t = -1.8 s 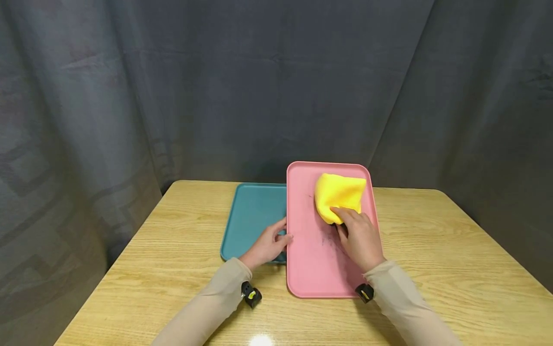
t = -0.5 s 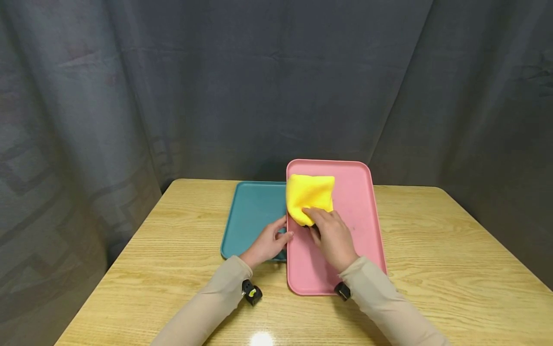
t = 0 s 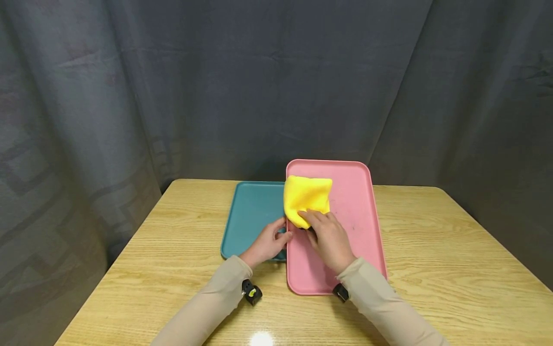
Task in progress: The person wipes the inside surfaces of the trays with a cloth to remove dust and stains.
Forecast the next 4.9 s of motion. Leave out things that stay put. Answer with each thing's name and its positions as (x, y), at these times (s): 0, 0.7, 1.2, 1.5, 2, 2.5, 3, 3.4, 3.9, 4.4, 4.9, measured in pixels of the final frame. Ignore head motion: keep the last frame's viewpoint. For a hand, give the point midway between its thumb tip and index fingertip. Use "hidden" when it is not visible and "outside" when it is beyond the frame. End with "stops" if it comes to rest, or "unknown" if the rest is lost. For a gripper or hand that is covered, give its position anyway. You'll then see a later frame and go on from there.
yellow cloth: (307, 199) (306, 201) (312, 201) (316, 200) (323, 201) (333, 200) (341, 200) (348, 200) (355, 201) stops
right hand: (306, 223) (308, 225) (314, 224) (318, 223) (326, 222) (336, 222) (343, 223) (349, 222) (356, 223) stops

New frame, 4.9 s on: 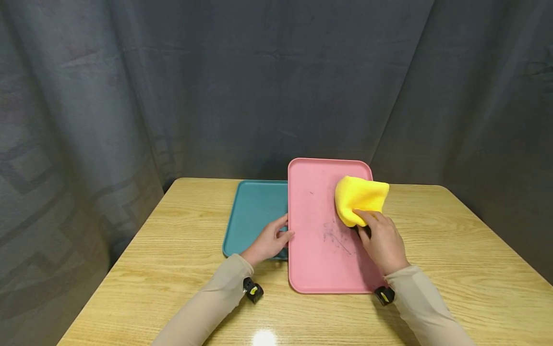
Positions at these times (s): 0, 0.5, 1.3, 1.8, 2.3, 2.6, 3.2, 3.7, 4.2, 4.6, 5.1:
yellow cloth: (360, 199) (360, 200) (357, 200) (354, 201) (346, 200) (342, 202) (331, 203) (322, 205) (313, 207) stops
right hand: (361, 222) (360, 223) (357, 224) (353, 224) (345, 224) (341, 225) (330, 227) (321, 229) (313, 232) (310, 232) (307, 233)

